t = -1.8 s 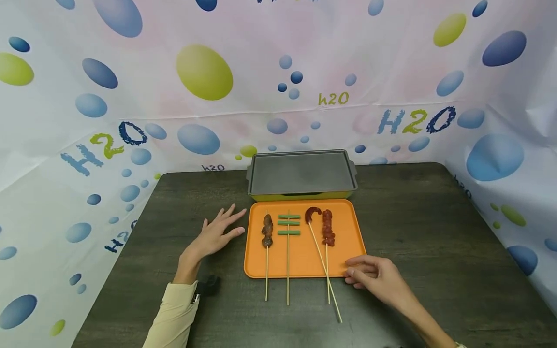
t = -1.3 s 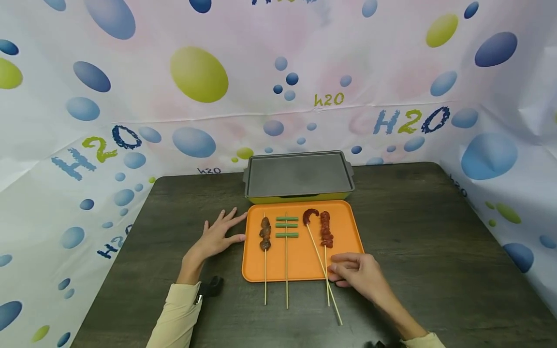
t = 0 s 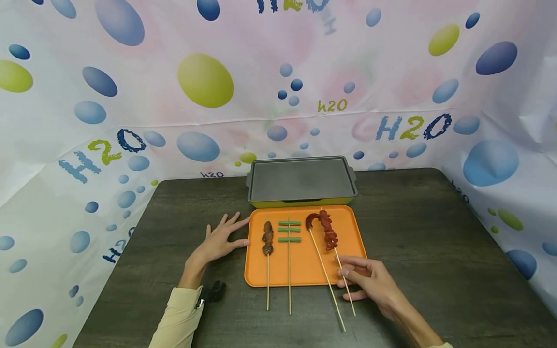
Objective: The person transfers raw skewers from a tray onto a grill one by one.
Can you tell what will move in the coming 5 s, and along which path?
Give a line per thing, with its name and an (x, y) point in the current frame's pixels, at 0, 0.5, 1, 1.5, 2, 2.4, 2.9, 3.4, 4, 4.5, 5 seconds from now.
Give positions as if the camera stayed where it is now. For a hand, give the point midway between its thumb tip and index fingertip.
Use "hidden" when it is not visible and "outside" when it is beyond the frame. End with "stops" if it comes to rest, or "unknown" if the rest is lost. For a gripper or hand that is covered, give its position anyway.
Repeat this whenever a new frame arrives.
red meat skewer: (338, 257) (323, 249) (308, 227) (288, 208) (275, 193) (270, 192) stops
right hand: (338, 265) (328, 265) (312, 248) (290, 226) (276, 208) (269, 204) (270, 204) (296, 218) (338, 266) (335, 289) (332, 293)

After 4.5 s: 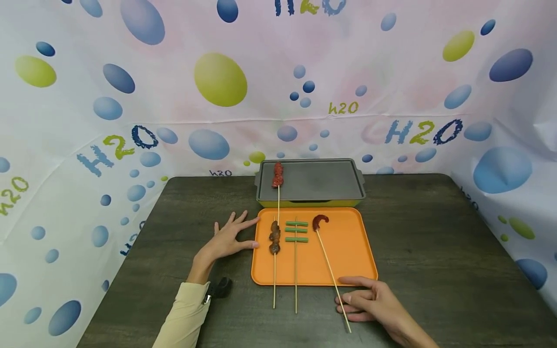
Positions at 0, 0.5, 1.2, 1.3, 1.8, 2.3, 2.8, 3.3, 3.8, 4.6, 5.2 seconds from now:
curled octopus tentacle skewer: (331, 270) (332, 269) (322, 249) (318, 244) (306, 215) (302, 201) stops
green vegetable skewer: (295, 261) (295, 261) (295, 261) (295, 261) (295, 261) (295, 261) (295, 261) (295, 261) (295, 261) (301, 257) (323, 252)
right hand: (342, 290) (339, 294) (330, 278) (326, 273) (310, 241) (305, 221) (302, 218) (314, 250) (311, 277) (302, 272) (325, 269)

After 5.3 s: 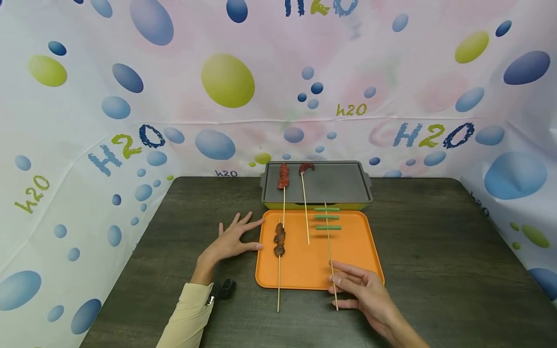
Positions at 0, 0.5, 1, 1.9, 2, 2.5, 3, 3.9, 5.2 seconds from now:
green vegetable skewer: (330, 251) (337, 220) (333, 193) stops
brown meat skewer: (279, 264) (279, 264) (279, 264) (279, 264) (279, 264) (279, 264) (279, 264) (296, 263) (360, 199)
right hand: (332, 269) (340, 240) (335, 208) (351, 218) (351, 226) (321, 270) (289, 275) (293, 283) (362, 216)

